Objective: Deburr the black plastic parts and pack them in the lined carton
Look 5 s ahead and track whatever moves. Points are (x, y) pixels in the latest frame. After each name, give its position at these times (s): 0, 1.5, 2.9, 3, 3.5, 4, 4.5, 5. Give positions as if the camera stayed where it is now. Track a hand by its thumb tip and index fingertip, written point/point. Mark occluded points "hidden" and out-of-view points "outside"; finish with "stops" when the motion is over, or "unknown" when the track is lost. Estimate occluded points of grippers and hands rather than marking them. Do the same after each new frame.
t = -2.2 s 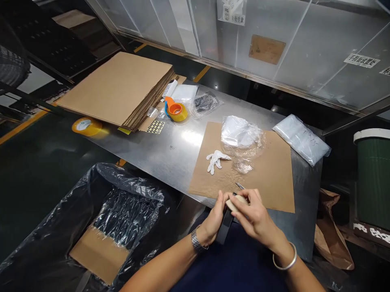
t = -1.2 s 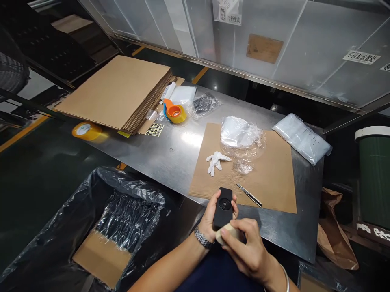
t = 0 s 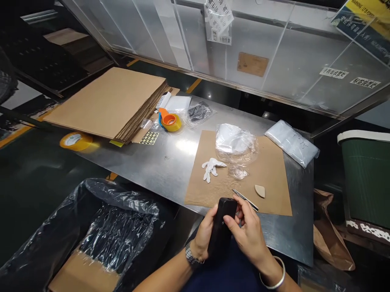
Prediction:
black plastic part: (222, 228) (224, 250) (226, 265) (224, 265) (224, 261) (226, 235) (228, 229) (236, 232)
beige wedge-shaped eraser: (260, 191) (238, 227) (236, 228) (238, 241) (243, 234) (257, 186) stops
left hand: (220, 203)/(238, 214) (223, 218)/(238, 250) (226, 225)/(243, 262) (224, 225)/(241, 262) (223, 223)/(241, 260) (216, 208)/(241, 219) (224, 221)/(237, 227) (232, 232)/(230, 216)
right hand: (227, 217)/(232, 198) (247, 237)/(234, 220) (245, 244)/(231, 225) (245, 246)/(231, 227) (253, 246)/(239, 230) (254, 187)/(254, 184) (224, 225)/(224, 196) (241, 210)/(238, 199)

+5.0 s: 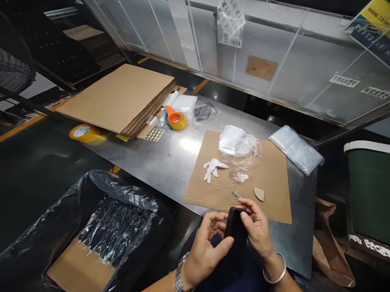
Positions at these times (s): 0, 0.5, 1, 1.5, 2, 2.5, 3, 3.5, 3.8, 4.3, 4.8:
black plastic part: (234, 237) (224, 247) (222, 248) (222, 250) (214, 217) (206, 207) (200, 208) (196, 210) (196, 212) (196, 213) (197, 216)
utility knife: (238, 197) (238, 197) (238, 197) (238, 197) (241, 199) (249, 214) (228, 234) (225, 238) (225, 239) (226, 241) (226, 245)
left hand: (231, 237)/(229, 219) (219, 219)/(233, 274) (218, 218)/(229, 269) (220, 222)/(231, 278) (208, 201)/(226, 202) (196, 195)/(212, 192) (188, 197)/(206, 191) (182, 201)/(202, 192) (181, 203)/(200, 192) (180, 204)/(200, 193) (182, 207)/(202, 197)
right hand: (241, 215)/(238, 203) (244, 220)/(237, 211) (241, 220)/(244, 220) (239, 224)/(232, 215) (243, 198)/(246, 198) (247, 214)/(245, 210) (232, 241)/(226, 221) (230, 243)/(224, 227) (229, 245)/(224, 229) (230, 247)/(225, 230) (230, 250)/(224, 236)

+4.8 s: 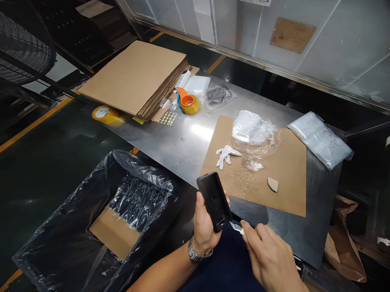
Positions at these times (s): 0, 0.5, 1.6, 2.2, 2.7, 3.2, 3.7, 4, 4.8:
black plastic part: (214, 201) (218, 202) (223, 204) (218, 199) (217, 199) (214, 199) stops
utility knife: (247, 234) (248, 235) (251, 236) (254, 241) (241, 245) (237, 249) (237, 248) stops
left hand: (200, 191)/(220, 183) (205, 188)/(225, 191) (214, 189)/(231, 194) (206, 187)/(225, 186) (203, 187)/(221, 181) (200, 188)/(223, 190) stops
right hand: (249, 239)/(241, 223) (250, 238)/(243, 222) (255, 234)/(254, 243) (247, 221)/(242, 237) (236, 240)/(240, 258) (234, 244)/(237, 262) (234, 244)/(237, 262) (235, 242)/(238, 262) (235, 240)/(239, 260)

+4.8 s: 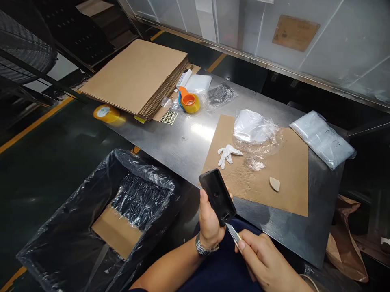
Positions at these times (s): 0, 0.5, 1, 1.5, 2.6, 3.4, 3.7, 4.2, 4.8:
black plastic part: (218, 196) (215, 196) (211, 198) (203, 201) (205, 198) (230, 201) (238, 212) (241, 226) (242, 230)
utility knife: (243, 246) (241, 245) (244, 238) (237, 239) (238, 234) (260, 190) (268, 185) stops
left hand: (201, 189)/(226, 188) (198, 191)/(219, 181) (191, 198)/(211, 180) (184, 207)/(202, 182) (185, 198)/(205, 182) (225, 187)/(239, 193) (235, 195)/(248, 202) (238, 203)/(249, 219) (239, 206)/(253, 227)
right hand: (238, 240)/(242, 259) (236, 242)/(239, 262) (243, 239)/(238, 244) (245, 243)/(235, 225) (245, 243)/(236, 221) (259, 189)/(258, 185) (241, 215)/(237, 196) (241, 209)/(238, 205) (254, 199)/(243, 197)

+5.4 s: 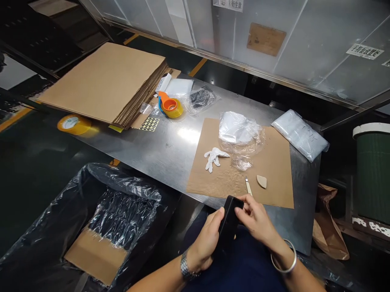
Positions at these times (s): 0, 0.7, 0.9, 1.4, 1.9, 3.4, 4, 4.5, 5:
black plastic part: (227, 227) (226, 228) (222, 220) (213, 210) (223, 186) (229, 177) stops
small clear plastic bag: hidden hidden hidden hidden hidden (238, 147) (231, 166) (233, 170) (217, 165)
left hand: (225, 206)/(234, 215) (224, 207)/(235, 215) (218, 203)/(230, 205) (209, 195)/(224, 204) (225, 178)/(226, 178) (234, 147)/(234, 145) (224, 162)/(227, 164) (228, 174)/(227, 179) (214, 170)/(218, 169)
right hand: (235, 211)/(234, 202) (237, 203)/(232, 200) (223, 226)/(232, 194) (223, 222)/(224, 195) (242, 154)/(241, 152) (242, 138)/(243, 137) (243, 160)/(240, 163) (227, 178)/(232, 182) (228, 177)/(230, 174)

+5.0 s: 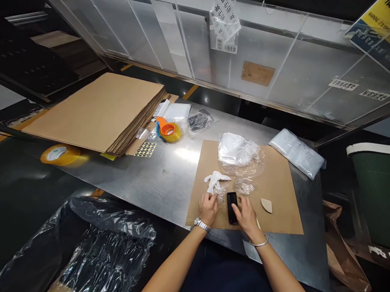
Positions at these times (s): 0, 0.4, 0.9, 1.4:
black plastic part: (233, 208) (234, 221) (229, 222) (239, 216)
small clear plastic bag: (219, 192) (219, 192) (224, 201) (239, 212)
left hand: (217, 199)/(221, 197) (222, 205)/(221, 203) (224, 216)/(231, 210) (241, 238)/(250, 232)
right hand: (233, 206)/(234, 201) (239, 225)/(235, 227) (234, 225)/(233, 226) (244, 229)/(247, 220)

